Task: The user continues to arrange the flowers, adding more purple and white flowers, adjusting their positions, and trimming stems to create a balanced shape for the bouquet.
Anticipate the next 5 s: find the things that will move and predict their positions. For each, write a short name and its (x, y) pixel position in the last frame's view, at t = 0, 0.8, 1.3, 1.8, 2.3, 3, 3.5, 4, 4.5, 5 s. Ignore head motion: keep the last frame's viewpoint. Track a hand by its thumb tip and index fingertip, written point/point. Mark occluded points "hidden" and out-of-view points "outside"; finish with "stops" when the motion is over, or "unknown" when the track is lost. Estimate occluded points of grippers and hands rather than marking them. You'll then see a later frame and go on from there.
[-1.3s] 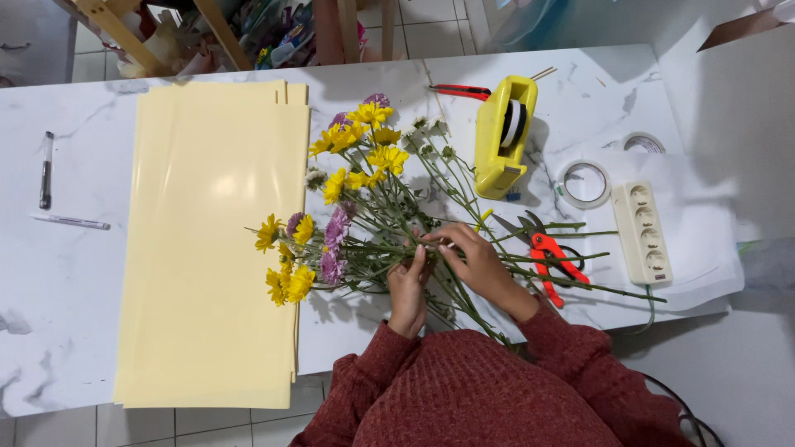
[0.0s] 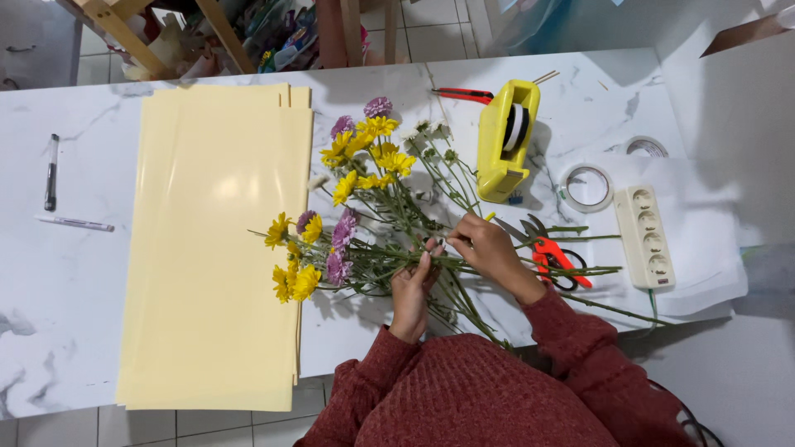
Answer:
bouquet of yellow, purple and white flowers: (373, 246) (373, 249) (374, 245) (372, 247) (373, 250) (371, 249) (359, 259) (345, 265) (360, 252) (351, 257)
left hand: (430, 254)/(421, 241) (431, 254)/(419, 241) (430, 249)/(418, 237) (425, 250)/(415, 237) (428, 249)/(420, 240) (425, 243)/(420, 238) (409, 257)/(413, 252) (402, 266)/(390, 249) (413, 258)/(401, 244) (405, 267)/(397, 254)
right hand: (452, 241)/(456, 241) (459, 246)/(460, 245) (446, 258)/(444, 255) (461, 264)/(440, 253) (444, 257)/(434, 257) (453, 256)/(430, 256) (454, 286)/(428, 268) (450, 278)/(419, 270) (438, 284)/(423, 265) (460, 313)/(435, 288)

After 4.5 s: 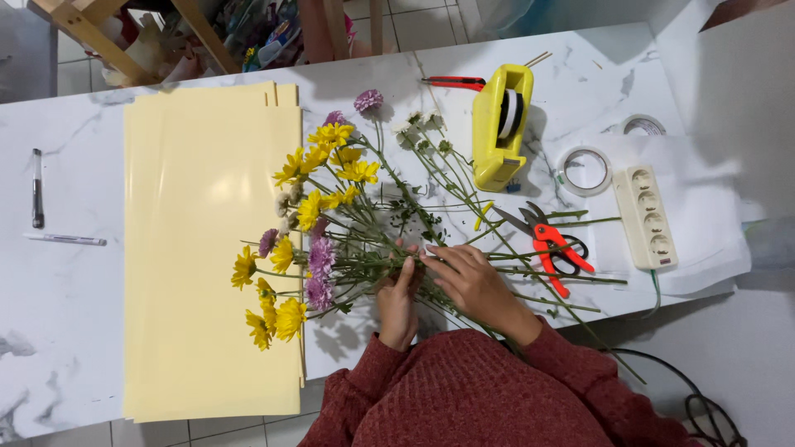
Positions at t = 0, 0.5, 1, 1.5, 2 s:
right hand: (437, 279)/(421, 261) (461, 308)/(434, 284) (481, 260)/(444, 248) (492, 220)/(466, 219) (518, 205)/(507, 208)

